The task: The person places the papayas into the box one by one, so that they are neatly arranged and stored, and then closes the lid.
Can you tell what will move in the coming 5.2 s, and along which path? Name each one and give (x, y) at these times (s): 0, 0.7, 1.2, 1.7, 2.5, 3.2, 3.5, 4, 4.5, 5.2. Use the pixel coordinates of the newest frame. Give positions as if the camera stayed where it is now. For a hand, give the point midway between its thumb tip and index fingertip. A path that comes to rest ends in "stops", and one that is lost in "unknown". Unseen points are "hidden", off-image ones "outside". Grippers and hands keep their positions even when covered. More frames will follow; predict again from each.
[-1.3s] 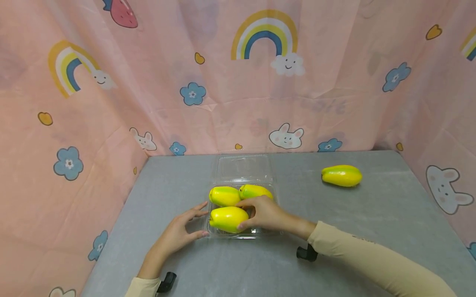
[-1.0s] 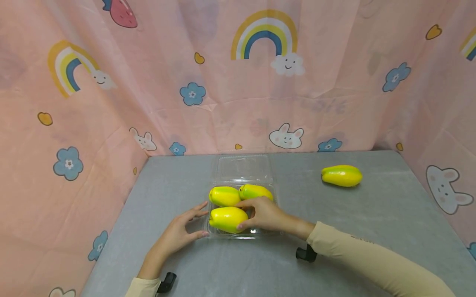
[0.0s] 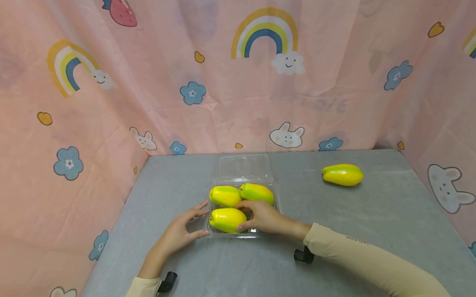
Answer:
right hand: (241, 218) (241, 218) (243, 217) (255, 212) (297, 191) (329, 173) (339, 170) (349, 167) (351, 169) (353, 171)

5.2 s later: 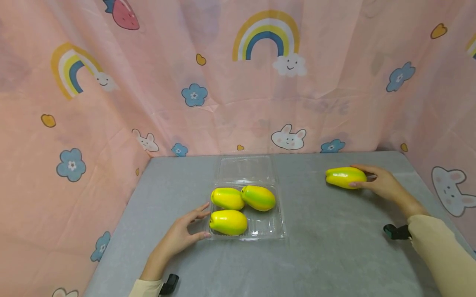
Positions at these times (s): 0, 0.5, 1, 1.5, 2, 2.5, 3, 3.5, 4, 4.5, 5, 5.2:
yellow-green papaya: (346, 177) (345, 177) (343, 177) (338, 180) (327, 184) (315, 187) (304, 191) (293, 196) (281, 200) (271, 203) (266, 209) (265, 210)
right hand: (355, 173) (355, 173) (352, 173) (347, 175) (337, 179) (324, 184) (315, 188) (303, 193) (291, 197) (282, 201) (276, 205) (276, 207)

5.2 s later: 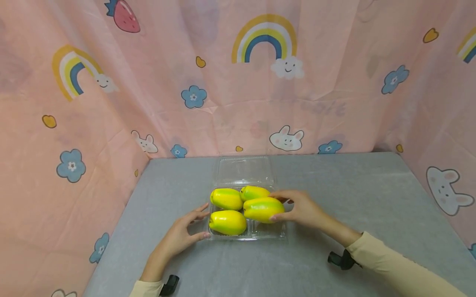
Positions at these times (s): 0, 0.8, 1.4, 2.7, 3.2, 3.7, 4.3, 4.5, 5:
yellow-green papaya: (264, 210) (261, 213) (260, 216) (259, 221) stops
left hand: (218, 223) (218, 223) (218, 223) (218, 224) (218, 224) (219, 223) (216, 220) (211, 212) (207, 195)
right hand: (275, 207) (274, 211) (272, 213) (271, 221) (271, 221) (272, 220) (280, 209) (288, 201) (310, 185)

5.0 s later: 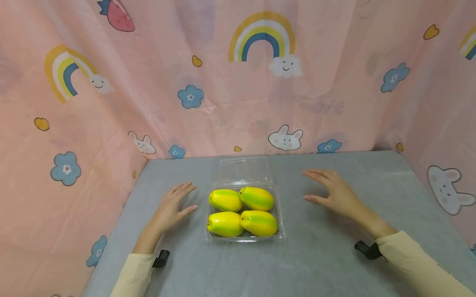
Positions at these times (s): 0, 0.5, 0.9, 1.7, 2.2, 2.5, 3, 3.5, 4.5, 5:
left hand: (205, 196) (212, 178) (218, 175) (219, 173) (220, 170) (220, 171) (220, 171) (218, 168) unknown
right hand: (309, 185) (298, 172) (285, 168) (279, 169) (279, 170) (278, 170) (279, 169) (279, 163) (282, 160) (287, 171)

